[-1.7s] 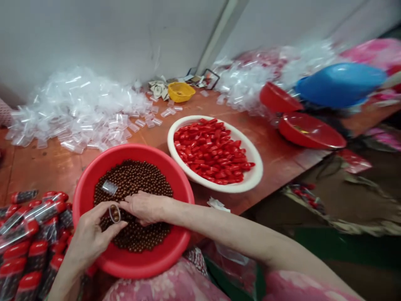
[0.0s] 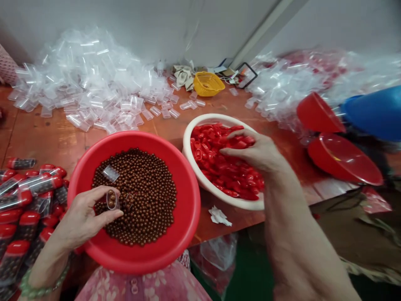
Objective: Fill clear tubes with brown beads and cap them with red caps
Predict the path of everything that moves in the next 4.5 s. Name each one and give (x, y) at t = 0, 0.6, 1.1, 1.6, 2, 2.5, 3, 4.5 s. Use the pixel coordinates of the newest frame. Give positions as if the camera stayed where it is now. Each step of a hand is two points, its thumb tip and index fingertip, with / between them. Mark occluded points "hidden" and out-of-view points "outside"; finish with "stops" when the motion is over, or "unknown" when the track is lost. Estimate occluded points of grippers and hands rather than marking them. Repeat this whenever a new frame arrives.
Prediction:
handful of red caps: (239, 144) (146, 170) (145, 176) (145, 176) hidden hidden hidden hidden
handful of red caps: hidden hidden (208, 152) (236, 144) (150, 172) hidden hidden hidden
red cap: hidden hidden hidden hidden hidden hidden (143, 169) (121, 203)
left hand: (120, 209)/(119, 195) (120, 210)/(120, 195) (122, 211)/(121, 196) (123, 210)/(122, 198) (125, 213)/(125, 193) (119, 207)/(127, 194) (113, 209)/(119, 193) (125, 206)/(124, 203)
right hand: (218, 149)/(224, 142) (145, 183)/(137, 157) (201, 158)/(202, 145) (218, 151)/(223, 140) (153, 174)/(146, 167) (137, 179)/(132, 175) (144, 172)/(142, 168) (125, 210)/(121, 207)

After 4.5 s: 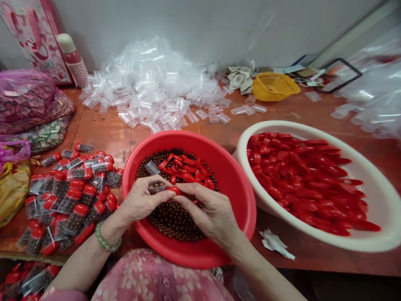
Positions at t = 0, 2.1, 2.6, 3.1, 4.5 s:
clear plastic tube: (158, 189) (155, 209) hidden hidden hidden
red cap: (174, 191) (153, 196) hidden hidden hidden
right hand: (177, 197)/(173, 194) (152, 209)/(145, 186) (177, 185)/(170, 179) (174, 201)/(164, 199) (175, 193)/(174, 188)

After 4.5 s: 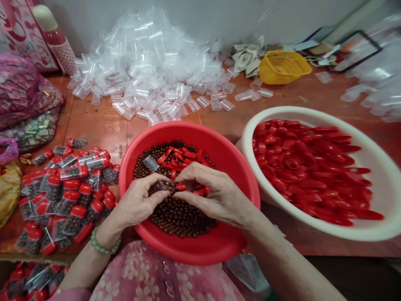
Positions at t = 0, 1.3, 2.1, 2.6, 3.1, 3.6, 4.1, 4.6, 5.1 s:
clear plastic tube: (163, 186) (161, 183) (154, 185) (157, 190) (156, 194) (153, 192) stops
red cap: (180, 186) (175, 161) (157, 175) (158, 176) (157, 179) (153, 179) (153, 176) (155, 173) (158, 178)
left hand: (170, 192)/(174, 186) (173, 192)/(172, 184) (163, 188)/(167, 185) (146, 163)/(173, 185) (150, 165)/(168, 188) (146, 161)/(165, 187) (144, 161)/(163, 187) (145, 162)/(164, 181) (148, 163)/(163, 185)
right hand: (175, 193)/(174, 188) (175, 166)/(170, 156) (153, 208)/(150, 174) (153, 198)/(150, 174) (158, 184)/(152, 179) (154, 179)/(150, 183) (144, 199)/(146, 172) (156, 194)/(151, 166) (148, 197)/(148, 163)

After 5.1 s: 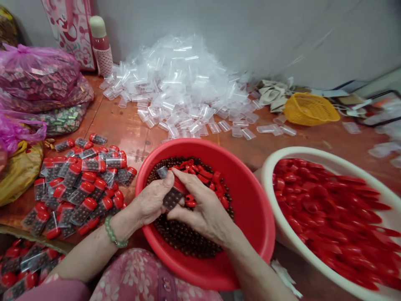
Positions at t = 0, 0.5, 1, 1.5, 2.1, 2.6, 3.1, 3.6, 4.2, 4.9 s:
clear plastic tube: (172, 197) (177, 201) (120, 178) hidden hidden hidden hidden hidden hidden hidden
clear plastic tube: (162, 172) (162, 172) (162, 172) (162, 172) hidden hidden (175, 193) (174, 193) (174, 190) (176, 190)
red cap: (180, 186) (177, 186) (128, 174) hidden hidden hidden hidden hidden hidden hidden
red cap: hidden hidden hidden hidden hidden (174, 170) (174, 170) (174, 169) (179, 162) (192, 178)
left hand: (174, 170)/(181, 194) (186, 190)/(196, 197) (132, 183)/(131, 170) (145, 166)/(149, 157) (153, 169)/(163, 162) (155, 169)/(162, 165) (177, 205)/(184, 175) (179, 204)/(184, 198) (186, 196)/(186, 191) (194, 201)/(189, 193)
right hand: (167, 203)/(172, 171) (170, 202)/(172, 178) (172, 207)/(174, 171) (171, 181)/(173, 177) (175, 184)/(171, 183) (164, 218)/(152, 208) (178, 204)/(167, 188) (184, 171)/(175, 169) (185, 167)/(179, 168) (206, 185)/(191, 177)

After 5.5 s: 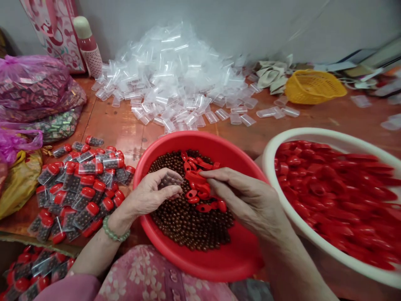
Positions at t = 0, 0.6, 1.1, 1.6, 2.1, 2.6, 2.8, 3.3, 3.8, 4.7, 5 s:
clear plastic tube: (169, 182) (165, 183) (168, 186) (168, 184) (165, 193) hidden hidden hidden hidden hidden hidden
red cap: (195, 176) (168, 175) (174, 180) (169, 173) (166, 180) hidden hidden hidden hidden hidden hidden
bunch of clear plastic tubes: hidden hidden hidden hidden hidden (173, 117) (173, 117) (166, 123) (174, 116) (186, 153) (196, 157)
left hand: (186, 189)/(183, 182) (178, 177)/(178, 178) (183, 186)/(182, 180) (185, 185)/(180, 186) (166, 170)/(176, 191) (96, 162)/(87, 150) (141, 137)/(128, 114) (161, 139)/(153, 110) (180, 124)/(173, 105) unknown
right hand: (209, 184)/(196, 177) (182, 184)/(170, 184) (190, 178)/(192, 169) (165, 196)/(168, 166) (160, 196)/(159, 169) (202, 135)/(202, 121) (190, 128)/(196, 107) (177, 140)/(175, 108) (174, 128)/(177, 103) (180, 172)/(179, 148) (188, 167)/(191, 144)

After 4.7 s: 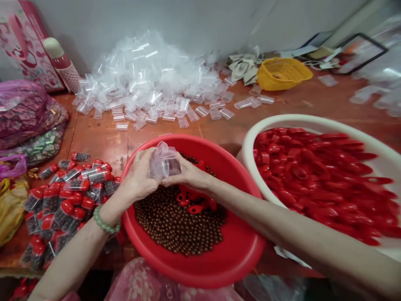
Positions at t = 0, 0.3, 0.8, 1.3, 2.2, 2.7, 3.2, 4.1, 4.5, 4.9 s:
bunch of clear plastic tubes: (164, 162) (176, 163) (173, 173) stops
clear plastic tube: hidden hidden hidden hidden (173, 238) (182, 241) (176, 228) (165, 203) (160, 207) (161, 200)
right hand: (162, 181)/(160, 155) (170, 174)/(172, 149) (184, 198)/(186, 183) (196, 199)/(192, 198) (178, 254)/(177, 243) (178, 242)/(179, 238) (155, 208)/(154, 204) (167, 214)/(159, 207) (160, 216)/(151, 204) (167, 207)/(177, 211)

